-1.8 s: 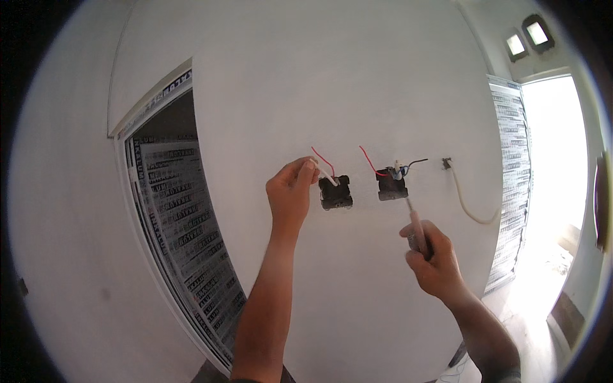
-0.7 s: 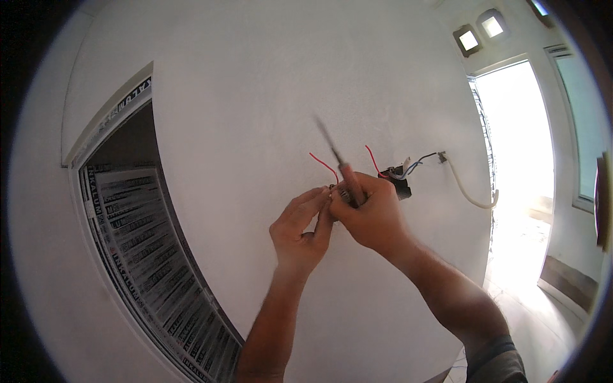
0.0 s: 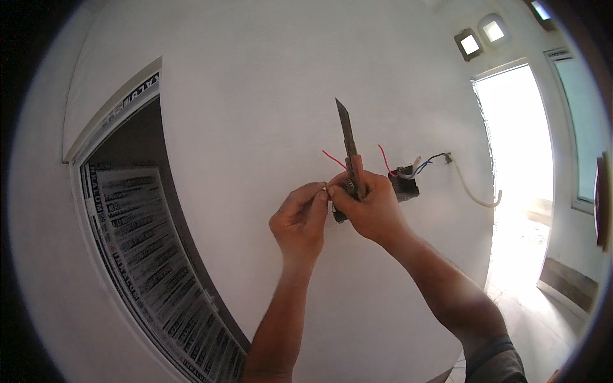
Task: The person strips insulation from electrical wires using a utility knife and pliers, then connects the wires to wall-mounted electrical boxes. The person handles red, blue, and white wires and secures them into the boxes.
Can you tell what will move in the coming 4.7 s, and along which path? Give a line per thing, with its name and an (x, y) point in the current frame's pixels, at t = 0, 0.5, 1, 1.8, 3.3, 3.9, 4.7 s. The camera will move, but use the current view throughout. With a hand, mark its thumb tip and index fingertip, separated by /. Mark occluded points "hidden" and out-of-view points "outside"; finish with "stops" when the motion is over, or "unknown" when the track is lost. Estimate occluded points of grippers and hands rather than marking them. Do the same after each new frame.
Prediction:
utility knife: (353, 165) (362, 165) (363, 172) (336, 183) (380, 159) (376, 161) (368, 169)
white cable with blue and black cores: (326, 189) (327, 188) (325, 192) (316, 190) (346, 185) (345, 178) (350, 178)
left hand: (322, 195)/(321, 186) (321, 193)/(323, 184) (320, 196)/(322, 190) (308, 192)/(310, 193) (329, 200)/(330, 199) (342, 177)/(343, 172) (346, 178)/(346, 180)
right hand: (333, 190)/(335, 192) (335, 187)/(335, 191) (333, 192)/(332, 195) (326, 194)/(324, 188) (351, 173)/(352, 172) (349, 178)/(346, 180) (353, 178)/(355, 176)

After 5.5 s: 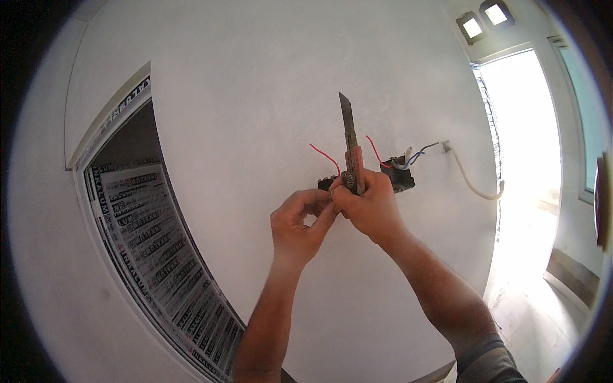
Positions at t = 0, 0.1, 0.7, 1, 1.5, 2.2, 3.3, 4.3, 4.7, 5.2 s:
utility knife: (353, 157) (353, 159) (364, 176) (358, 179) (343, 124) (379, 149) (448, 352) (460, 374) (454, 376) (455, 380)
white cable with blue and black cores: (332, 194) (333, 196) (336, 205) (341, 201) (343, 195) (340, 193) (329, 222) (326, 213) (365, 206) (330, 211)
left hand: (331, 204)/(328, 197) (332, 203)/(328, 198) (336, 214)/(333, 209) (342, 220)/(337, 216) (346, 244)/(340, 238) (336, 162)/(326, 152) (324, 191)/(314, 193) (312, 186)/(308, 195) (333, 174)/(327, 195) (323, 200)/(322, 208)
right hand: (338, 189)/(337, 192) (338, 190)/(337, 193) (335, 196)/(341, 198) (342, 195)/(348, 198) (338, 144)/(347, 145) (359, 170)/(352, 173) (437, 363)/(433, 362) (452, 382)/outside (445, 382)/outside outside

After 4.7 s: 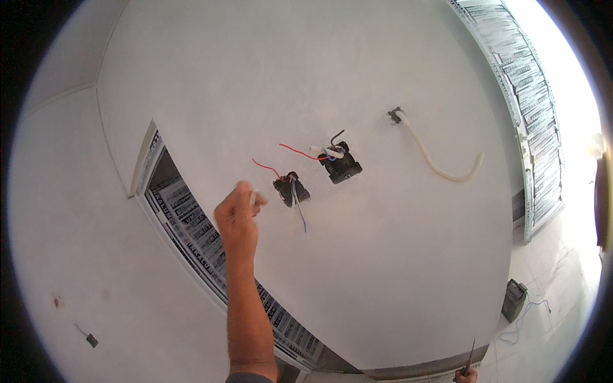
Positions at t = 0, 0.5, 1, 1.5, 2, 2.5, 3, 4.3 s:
utility knife: (467, 367) (468, 372) (467, 373) outside (464, 379) outside outside (455, 380)
white cable with blue and black cores: (298, 203) (296, 203) (300, 201) (298, 202) (297, 203) (294, 193) (292, 194) (291, 187)
left hand: (254, 189)/(260, 202) (290, 194)/(294, 199) (293, 185)/(296, 191) (281, 192)/(277, 193) (284, 207)/(285, 210) (296, 196)/(292, 198) (295, 190)/(291, 186) (300, 189)/(297, 195)
right hand: (457, 372)/(455, 377) (457, 378)/(456, 380) (457, 379)/(454, 381) outside outside outside outside outside

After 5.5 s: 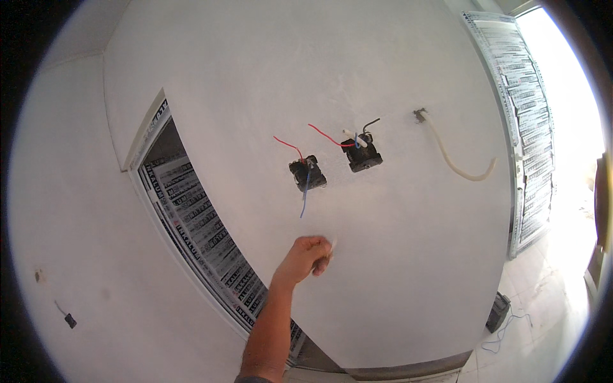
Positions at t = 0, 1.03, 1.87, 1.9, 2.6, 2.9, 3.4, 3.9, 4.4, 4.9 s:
white cable with blue and black cores: (306, 190) (313, 190) (317, 186) (317, 186) (310, 168) (308, 173) (285, 159) (291, 154) (283, 159) (294, 153)
red wire: (290, 146) (290, 146) (290, 146) (290, 146) (290, 146) (290, 146) (290, 146) (304, 150) (295, 147) (300, 144)
left hand: (327, 246)/(330, 255) (310, 170)/(314, 170) (310, 166)/(313, 168) (310, 166)/(313, 168) (309, 162)/(309, 165) (309, 173)/(313, 175) (293, 158)/(287, 153) (302, 152)/(304, 139) (297, 155)/(303, 141) (307, 155)/(317, 151)

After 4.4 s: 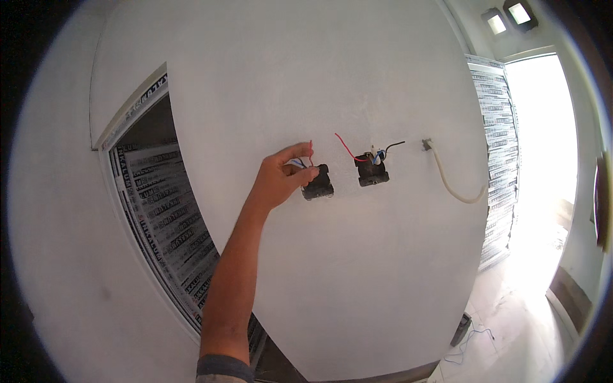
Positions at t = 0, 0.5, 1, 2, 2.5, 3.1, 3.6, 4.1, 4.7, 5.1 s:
red wire: (311, 153) (317, 151) (290, 159) (296, 170) stops
short white sheathed cable: (374, 154) (374, 154) (374, 154) (374, 154) (367, 154) (359, 160) (349, 162) stops
blue and black wire pair: (388, 148) (388, 148) (388, 148) (388, 148) (388, 148) (388, 148) (388, 148) (388, 148) (387, 158) (381, 164)
left hand: (308, 161)/(313, 148) (315, 163)/(325, 161) (303, 159)/(308, 164) (370, 169)/(363, 164) (356, 153)/(356, 156) (360, 158)/(355, 158) (363, 173)/(361, 183) (387, 165)/(369, 168) (382, 161)/(372, 154) (372, 167)/(368, 164)

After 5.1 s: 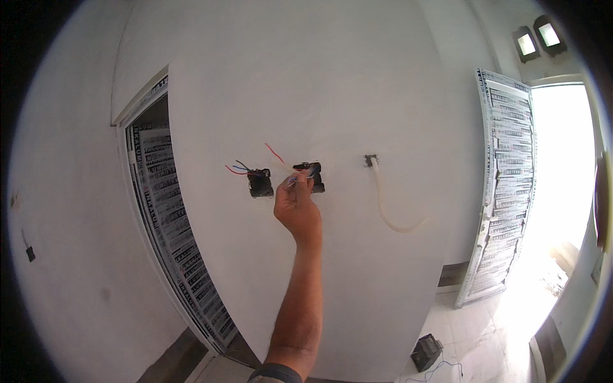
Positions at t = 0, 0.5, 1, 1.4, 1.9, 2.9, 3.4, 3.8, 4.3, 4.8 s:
utility knife: hidden hidden hidden hidden hidden (376, 341) (333, 203) (326, 206) (332, 212) (322, 175)
short white sheathed cable: (292, 169) (292, 169) (292, 169) (292, 169) (292, 169) (313, 186) (322, 188) (325, 188) stops
blue and black wire pair: (305, 175) (335, 157) (333, 165) stops
left hand: (303, 176)/(302, 173) (333, 163)/(326, 154) (330, 183)/(317, 189) (317, 204)/(312, 180) (304, 212)/(291, 186) (310, 197)/(309, 192) (317, 208)/(325, 221) (315, 212)/(325, 225) (320, 217)/(329, 225) (313, 216)/(325, 229)
right hand: outside outside outside outside outside (370, 348)/(380, 334) (326, 202)/(332, 198) (317, 184)/(323, 189) (322, 184)/(328, 188) (323, 182)/(330, 188)

